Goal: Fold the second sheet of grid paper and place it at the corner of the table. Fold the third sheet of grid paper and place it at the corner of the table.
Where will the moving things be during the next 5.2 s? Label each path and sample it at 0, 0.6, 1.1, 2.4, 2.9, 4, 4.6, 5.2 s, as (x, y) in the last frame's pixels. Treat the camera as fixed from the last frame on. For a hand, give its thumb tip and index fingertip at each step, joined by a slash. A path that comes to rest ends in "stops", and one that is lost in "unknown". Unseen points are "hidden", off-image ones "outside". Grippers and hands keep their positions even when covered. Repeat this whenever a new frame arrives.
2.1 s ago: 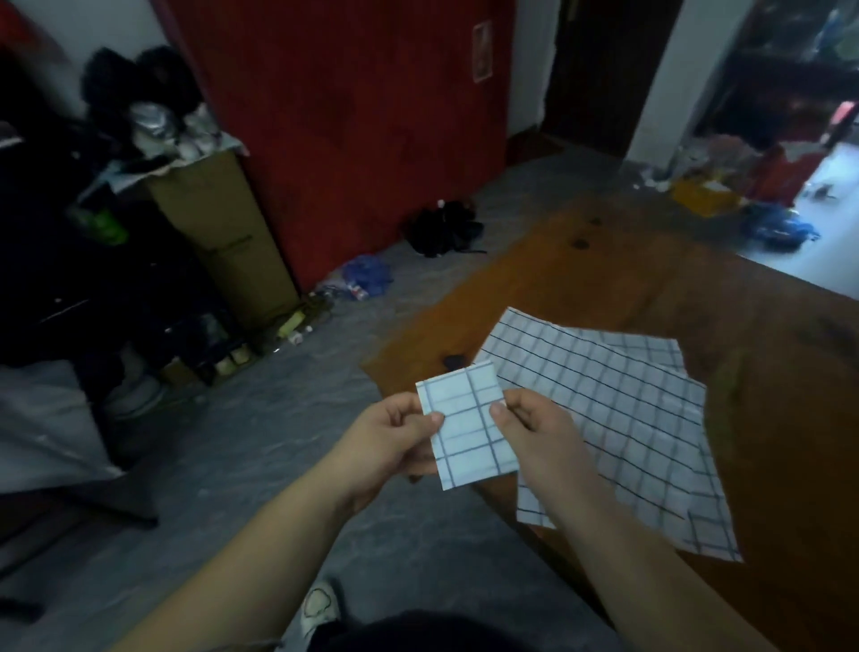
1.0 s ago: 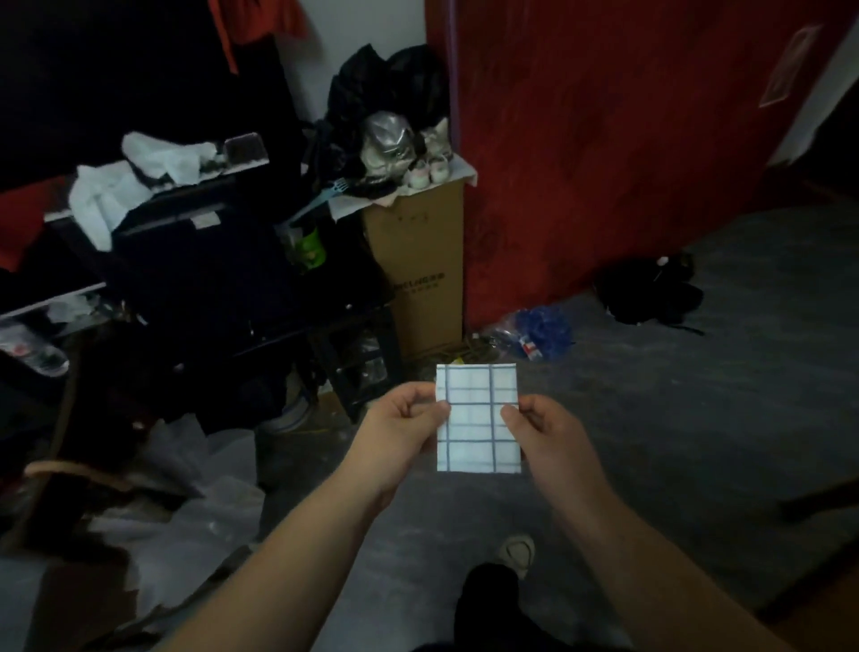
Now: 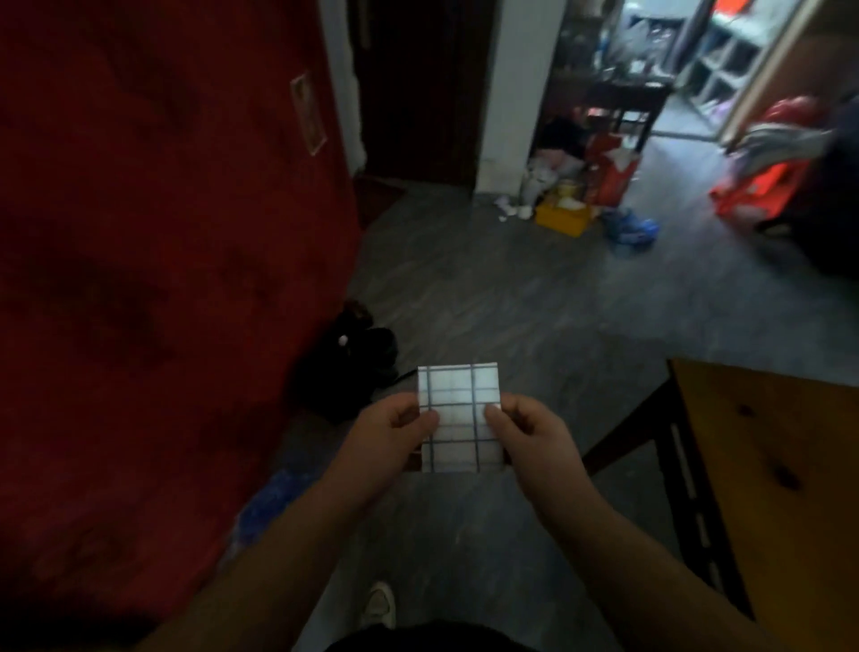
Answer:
small folded grid paper: (460, 417) (589, 251) (690, 208) outside outside outside stops
left hand: (433, 414)/(444, 409) (569, 242)/(574, 237) (674, 194)/(679, 193) outside outside outside (681, 241)/(668, 251) (516, 328)/(497, 354)
right hand: (488, 412)/(480, 417) (612, 252)/(606, 254) (709, 212)/(703, 213) outside outside outside (661, 220)/(635, 213) (502, 290)/(465, 292)

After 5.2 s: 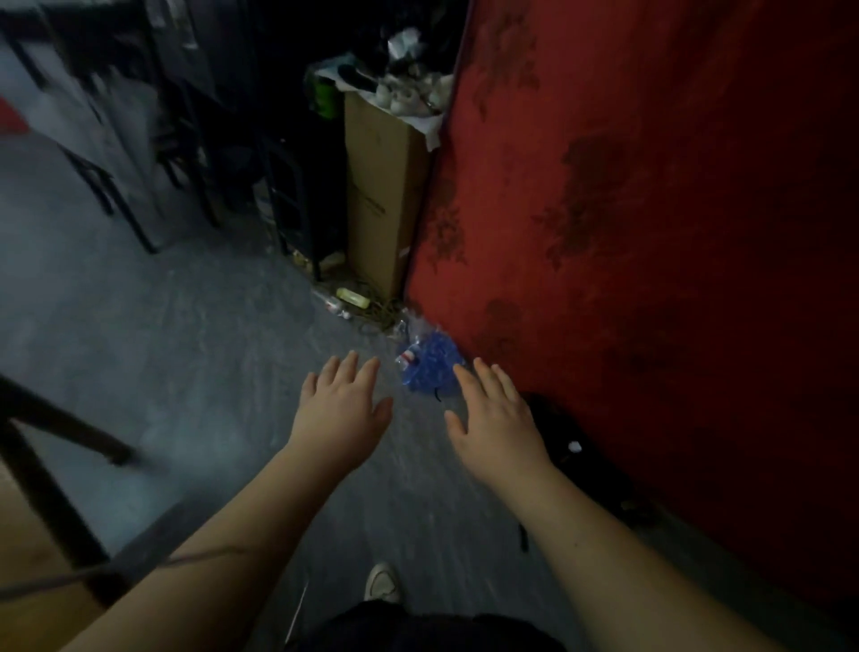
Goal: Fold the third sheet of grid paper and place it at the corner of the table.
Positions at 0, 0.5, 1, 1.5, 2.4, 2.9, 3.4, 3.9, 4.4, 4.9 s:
left hand: (391, 393)/(374, 351) (284, 250)/(256, 225) (136, 179)/(88, 166) outside outside outside outside outside outside outside
right hand: (448, 407)/(462, 357) (335, 242)/(331, 212) (167, 145)/(144, 119) outside outside outside outside outside outside outside

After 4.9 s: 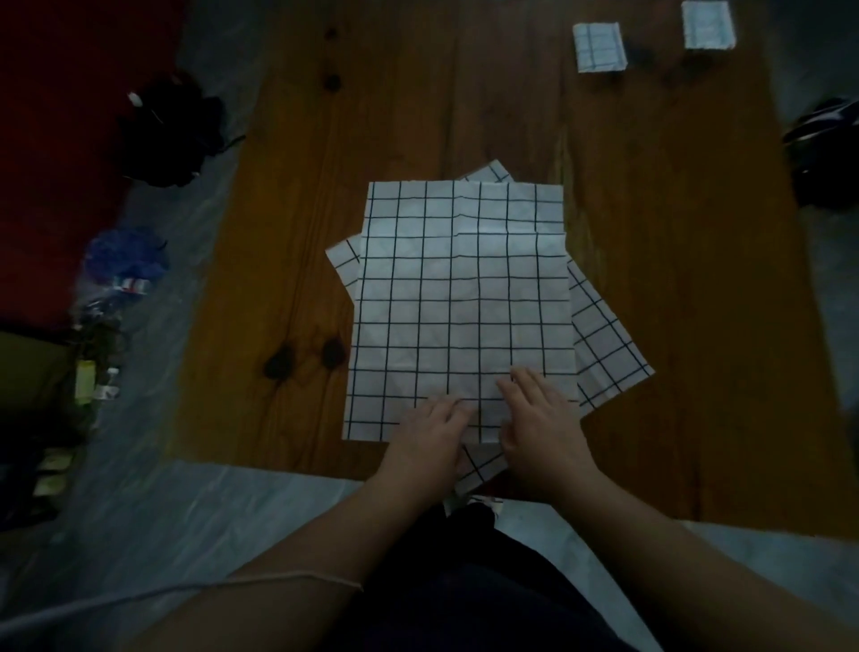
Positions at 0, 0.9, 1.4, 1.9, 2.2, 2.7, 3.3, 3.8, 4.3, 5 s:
white grid paper sheet: (462, 302) (455, 351) (447, 368) (453, 336) (458, 336) (464, 337) (465, 331) (470, 327) (469, 327) (463, 330)
left hand: (464, 444)/(475, 396) (337, 495)/(349, 481) (312, 471)/(323, 462) (350, 273)/(356, 276) (370, 269)/(371, 259) (362, 321)/(354, 289) (363, 376)/(354, 367) (367, 371)/(363, 358) (456, 424)/(453, 375) (445, 435)/(447, 385)
right hand: (500, 416)/(502, 370) (536, 515)/(522, 497) (560, 510)/(555, 508) (554, 297)/(548, 300) (534, 273)/(531, 277) (577, 323)/(589, 311) (564, 395)/(583, 364) (579, 377)/(594, 348) (456, 430)/(462, 385) (461, 436)/(469, 391)

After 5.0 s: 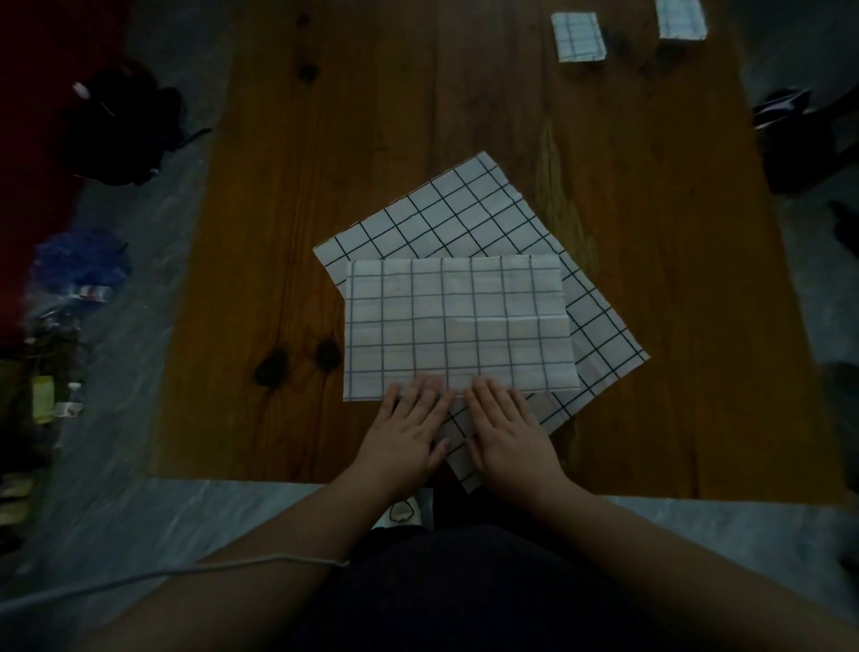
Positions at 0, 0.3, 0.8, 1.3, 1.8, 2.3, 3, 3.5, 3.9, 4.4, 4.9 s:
white grid paper sheet: (458, 325) (456, 326) (456, 328) (457, 327) (459, 324) (457, 324) (457, 323) (405, 360) (324, 411) (272, 472) (370, 483)
left hand: (450, 433)/(449, 383) (395, 434)/(389, 385) (451, 434)/(442, 383) (380, 441)/(372, 394) (447, 394)/(448, 382) (460, 404)/(456, 376) (430, 371)/(453, 321) (364, 342)/(383, 319) (273, 369)/(294, 354) (158, 405)/(183, 385) (183, 362)/(277, 379)
right hand: (467, 433)/(471, 387) (537, 427)/(554, 382) (456, 440)/(460, 391) (541, 428)/(549, 383) (481, 395)/(476, 381) (482, 388)/(481, 385) (471, 412)/(478, 349) (479, 326)/(470, 297) (422, 328)/(401, 308) (444, 401)/(433, 418) (544, 410)/(515, 421)

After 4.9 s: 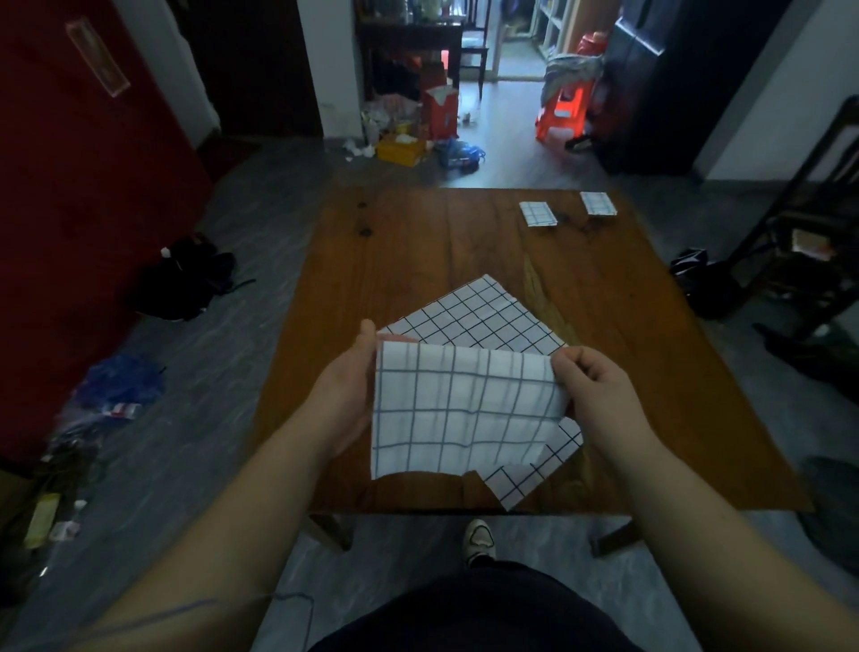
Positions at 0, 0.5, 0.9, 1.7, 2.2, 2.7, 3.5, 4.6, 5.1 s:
white grid paper sheet: (463, 406) (475, 395) (521, 384) (583, 345) (569, 361) (566, 372) (476, 361) (457, 367) (456, 346)
left hand: (375, 324)/(411, 345) (457, 339)/(471, 349) (537, 326)/(541, 337) (572, 309)/(576, 322) (562, 312)/(562, 324) (559, 351)/(565, 343) (456, 331)/(456, 343) (403, 323)/(411, 301) (450, 340)/(458, 347)
right hand: (557, 353)/(542, 366) (549, 363)/(533, 362) (543, 340)/(548, 359) (626, 327)/(609, 280) (591, 342)/(591, 353) (570, 343)/(564, 353) (542, 327)/(535, 333) (464, 335)/(470, 352) (465, 317)/(458, 317)

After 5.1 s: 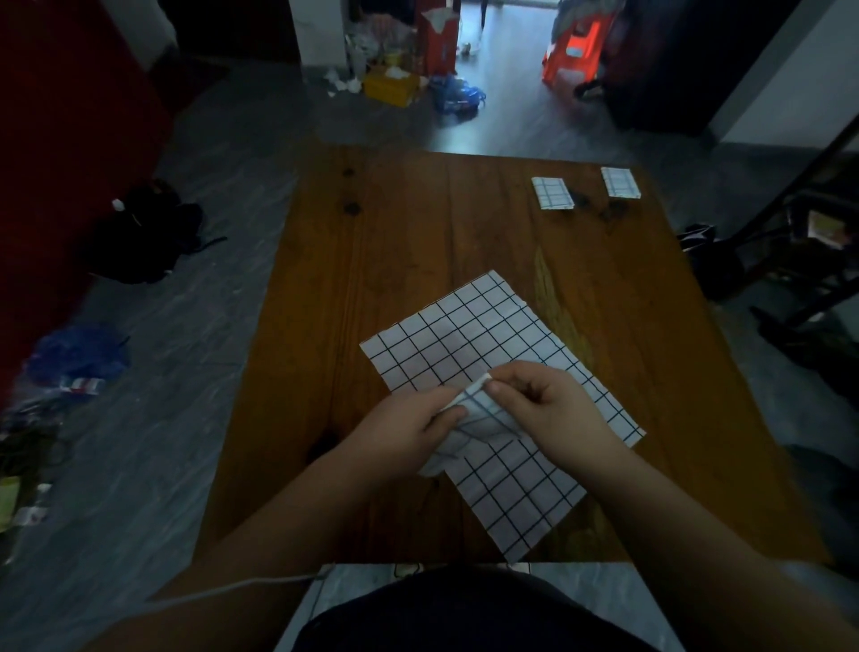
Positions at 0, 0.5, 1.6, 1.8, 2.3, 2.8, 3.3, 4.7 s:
white grid paper sheet: (474, 419) (464, 424) (456, 455) (459, 449) (483, 453) (489, 440) (498, 456) (474, 410)
left hand: (465, 406)/(474, 414) (440, 395)/(462, 397) (466, 404)/(476, 421) (464, 407)/(458, 429) (471, 417)/(456, 439) (425, 430)/(440, 435) (485, 413)/(475, 439) (438, 379)/(453, 375)
right hand: (487, 384)/(480, 389) (509, 382)/(504, 390) (480, 420)/(480, 423) (488, 409)/(491, 417) (503, 390)/(498, 399) (531, 389)/(526, 402) (539, 378)/(530, 384) (512, 398)/(498, 389)

